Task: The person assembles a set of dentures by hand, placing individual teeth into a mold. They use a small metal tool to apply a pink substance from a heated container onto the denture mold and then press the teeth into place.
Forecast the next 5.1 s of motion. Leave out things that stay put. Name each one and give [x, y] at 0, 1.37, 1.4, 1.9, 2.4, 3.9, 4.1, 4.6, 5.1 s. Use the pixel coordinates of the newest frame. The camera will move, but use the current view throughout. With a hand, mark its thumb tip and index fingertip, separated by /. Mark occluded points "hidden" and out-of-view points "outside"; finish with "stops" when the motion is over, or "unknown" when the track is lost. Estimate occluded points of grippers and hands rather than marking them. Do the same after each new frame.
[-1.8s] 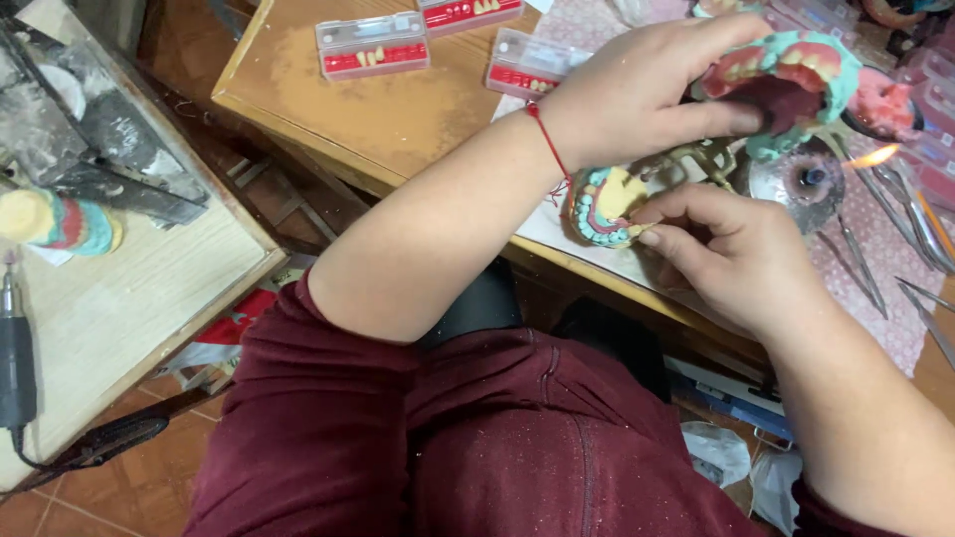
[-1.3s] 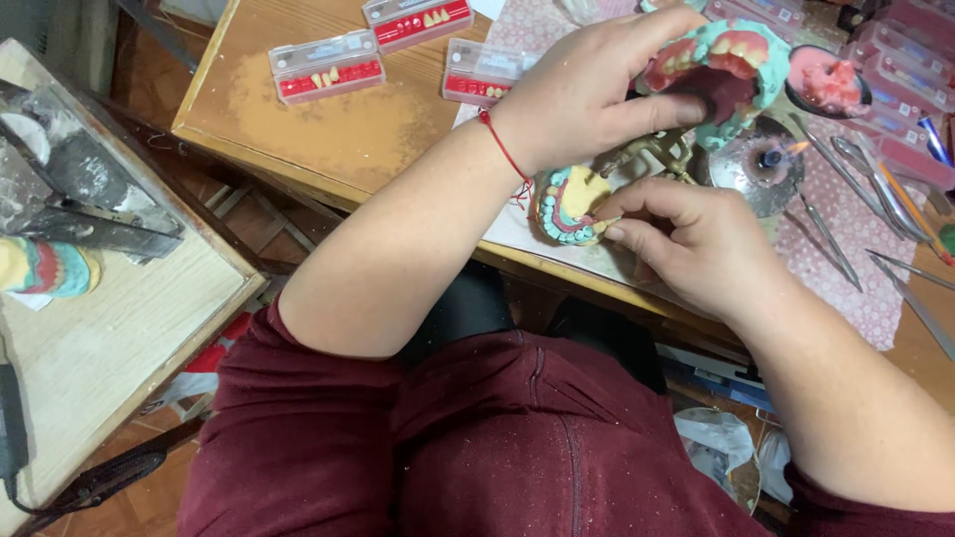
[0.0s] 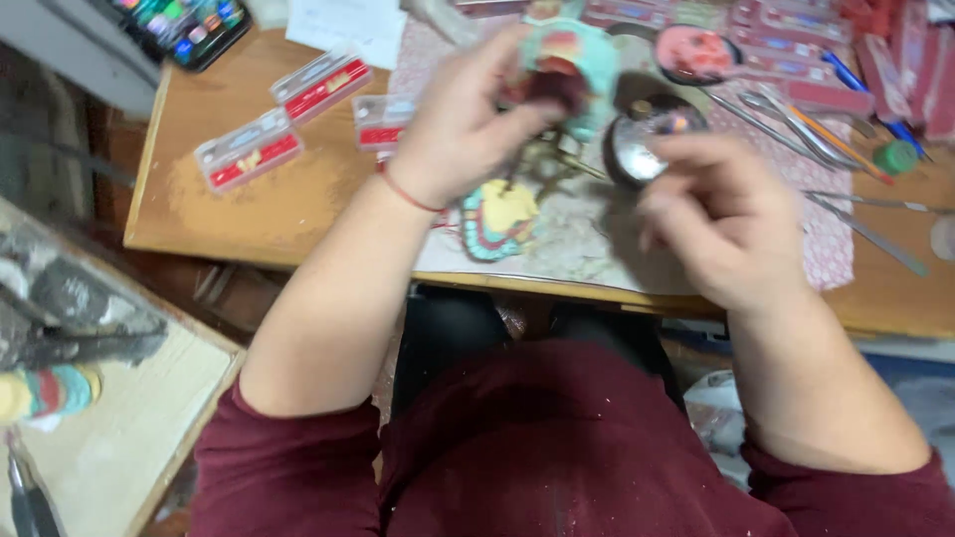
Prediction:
brass dental articulator with teal and yellow denture molds: [540, 142] [335, 179] [323, 189] [354, 266] [503, 225] [584, 266] [576, 271] [587, 302] [583, 301]
left hand: [560, 103]/[559, 37] [204, 72]/[326, 80] [205, 89]/[296, 86] [328, 191]/[304, 149] [439, 133]/[422, 81] [596, 387]/[582, 234] [614, 346]/[561, 229] [619, 375]/[571, 260] [621, 361]/[574, 272]
right hand: [647, 205]/[645, 160] [615, 354]/[608, 304] [599, 352]/[589, 296] [520, 336]/[520, 232] [524, 376]/[533, 269] [579, 360]/[603, 244] [577, 368]/[623, 230] [588, 394]/[646, 288] [585, 381]/[635, 283]

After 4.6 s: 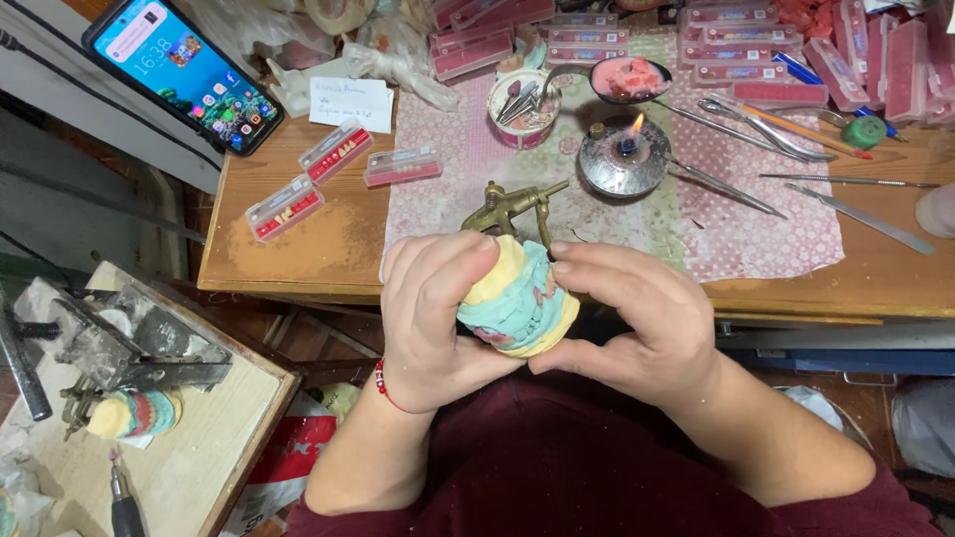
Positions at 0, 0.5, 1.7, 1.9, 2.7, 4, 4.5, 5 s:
brass dental articulator with teal and yellow denture molds: [515, 286] [511, 286] [492, 258] [482, 246] [486, 243] [482, 265] [483, 267] [485, 247]
left hand: [551, 347]/[489, 251] [551, 334]/[490, 259] [514, 302]/[474, 214] [496, 292]/[469, 205] [509, 302]/[477, 200] [500, 308]/[465, 237] [503, 309]/[467, 240] [505, 299]/[486, 204]
right hand: [532, 368]/[563, 271] [527, 356]/[552, 267] [528, 312]/[541, 234] [515, 300]/[520, 232] [503, 291]/[513, 225] [489, 315]/[505, 246] [491, 316]/[507, 246] [510, 288]/[518, 231]

